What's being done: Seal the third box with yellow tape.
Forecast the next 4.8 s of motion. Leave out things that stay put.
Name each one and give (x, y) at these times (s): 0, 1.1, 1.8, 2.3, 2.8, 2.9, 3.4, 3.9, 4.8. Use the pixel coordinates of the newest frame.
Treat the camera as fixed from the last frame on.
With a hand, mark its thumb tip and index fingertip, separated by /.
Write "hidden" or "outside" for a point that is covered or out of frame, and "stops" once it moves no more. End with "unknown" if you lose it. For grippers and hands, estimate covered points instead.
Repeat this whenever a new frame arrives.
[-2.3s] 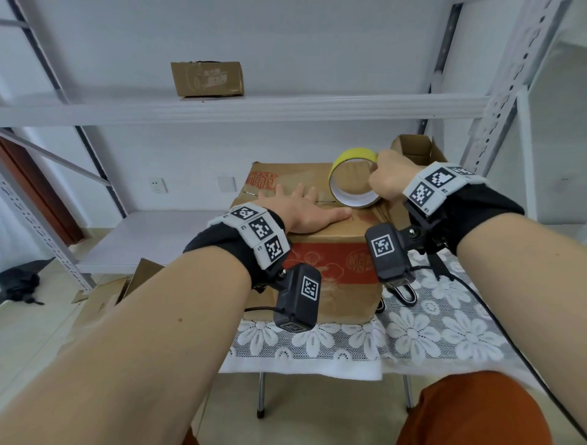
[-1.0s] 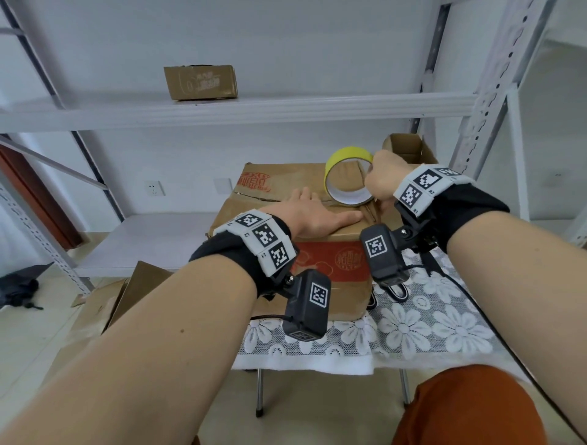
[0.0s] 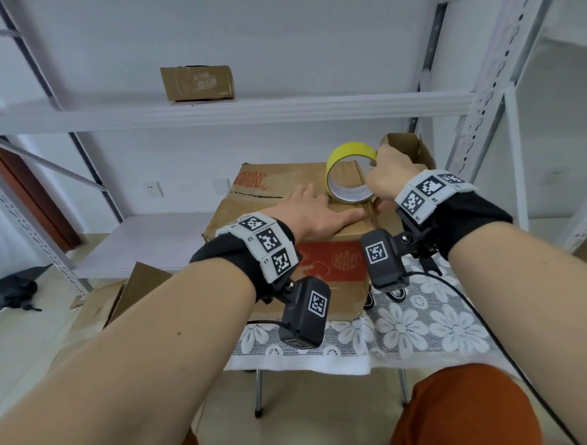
yellow tape roll: (351, 172) (366, 169) (358, 170) (381, 169) (377, 169) (371, 168) (379, 170) (393, 187) (388, 214)
left hand: (365, 214)/(327, 193) (366, 215)/(327, 193) (386, 218)/(348, 193) (375, 215)/(340, 185) (384, 213)/(344, 187) (380, 215)/(347, 194) (386, 211)/(348, 185) (378, 216)/(349, 185) (374, 215)/(359, 184)
right hand: (378, 172)/(380, 164) (383, 177)/(380, 178) (372, 177)/(378, 187) (395, 185)/(387, 179) (387, 186)/(383, 186) (379, 183)/(377, 188) (387, 191)/(379, 186) (384, 205)/(378, 206) (376, 229)/(365, 230)

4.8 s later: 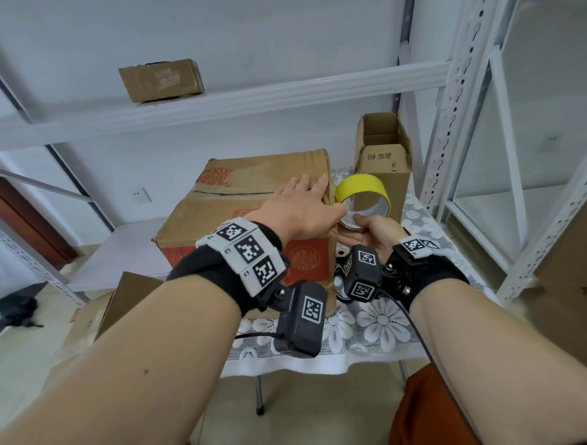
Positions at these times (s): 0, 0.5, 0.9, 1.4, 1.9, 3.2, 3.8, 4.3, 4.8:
yellow tape roll: (362, 201) (360, 208) (356, 206) (338, 203) (344, 201) (346, 228) (349, 217) stops
left hand: (340, 205)/(326, 172) (346, 209)/(337, 189) (344, 225)/(328, 195) (339, 213)/(315, 173) (331, 210)/(321, 169) (330, 211)/(315, 172) (324, 222)/(308, 205) (322, 219)/(307, 198) (331, 191)/(324, 180)
right hand: (350, 218)/(342, 220) (348, 227)/(346, 231) (347, 229)/(350, 234) (343, 211)/(323, 182) (349, 198)/(332, 179) (330, 198)/(337, 211) (377, 219)/(375, 221) (344, 280)/(360, 266) (351, 276)/(360, 271)

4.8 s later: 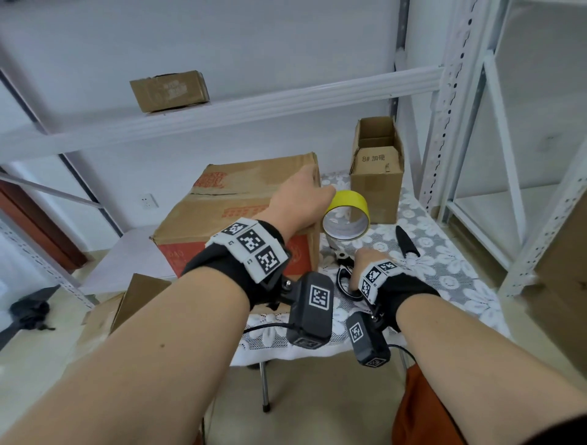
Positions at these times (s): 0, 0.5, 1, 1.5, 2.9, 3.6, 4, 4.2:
yellow tape roll: (345, 216) (345, 216) (345, 216) (345, 216) (354, 212) (351, 211) (355, 201) (364, 198)
black and white scissors: (344, 265) (381, 237) (348, 245) (356, 288) (334, 261) (344, 256) (342, 258) (344, 251)
left hand: (329, 189)/(323, 181) (335, 204)/(303, 184) (305, 197)/(305, 202) (305, 197)/(306, 200) (357, 206)/(354, 191) (342, 210)/(339, 191) (350, 200)/(341, 186) (357, 197)/(346, 190)
right hand: (351, 272)/(359, 266) (364, 240)/(377, 256) (337, 211)/(331, 263) (347, 242)/(344, 307) (321, 226)/(318, 265) (315, 237)/(310, 260) (321, 233)/(319, 276) (325, 234)/(321, 276)

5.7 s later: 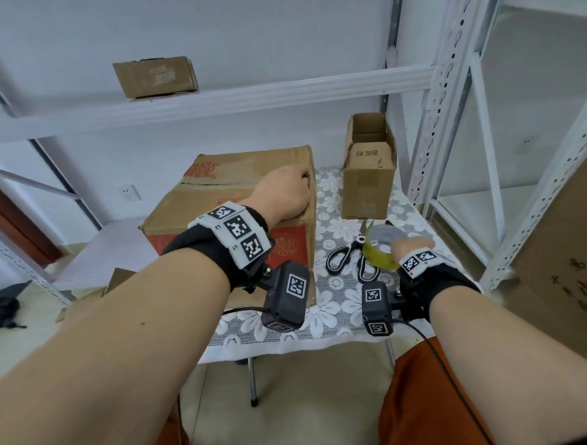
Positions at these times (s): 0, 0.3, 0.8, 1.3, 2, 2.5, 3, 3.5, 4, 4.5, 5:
large cardboard box with red band: (238, 216) (238, 216) (238, 216) (219, 223) (197, 215) (216, 164) (211, 193) (233, 179) (225, 168) (247, 158) (261, 168)
yellow tape roll: (382, 247) hidden hidden hidden (363, 271) (363, 271) hidden hidden hidden hidden hidden
left hand: (301, 177)/(306, 178) (300, 181)/(309, 183) (300, 189)/(310, 175) (272, 188)/(246, 180) (169, 174)/(157, 194) (162, 190)/(175, 164) (158, 166)/(196, 186) (174, 175)/(201, 175) (210, 214)/(193, 178) (235, 206)/(208, 193) (250, 219)/(225, 208)
right hand: (395, 237)/(402, 238) (333, 167)/(320, 168) (311, 163)/(294, 188) (291, 187)/(282, 204) (278, 169)/(266, 180) (312, 157)/(323, 116) (339, 142)/(314, 153) (314, 157)/(305, 171) (298, 188)/(294, 162) (311, 196)/(305, 180) (321, 207)/(313, 201)

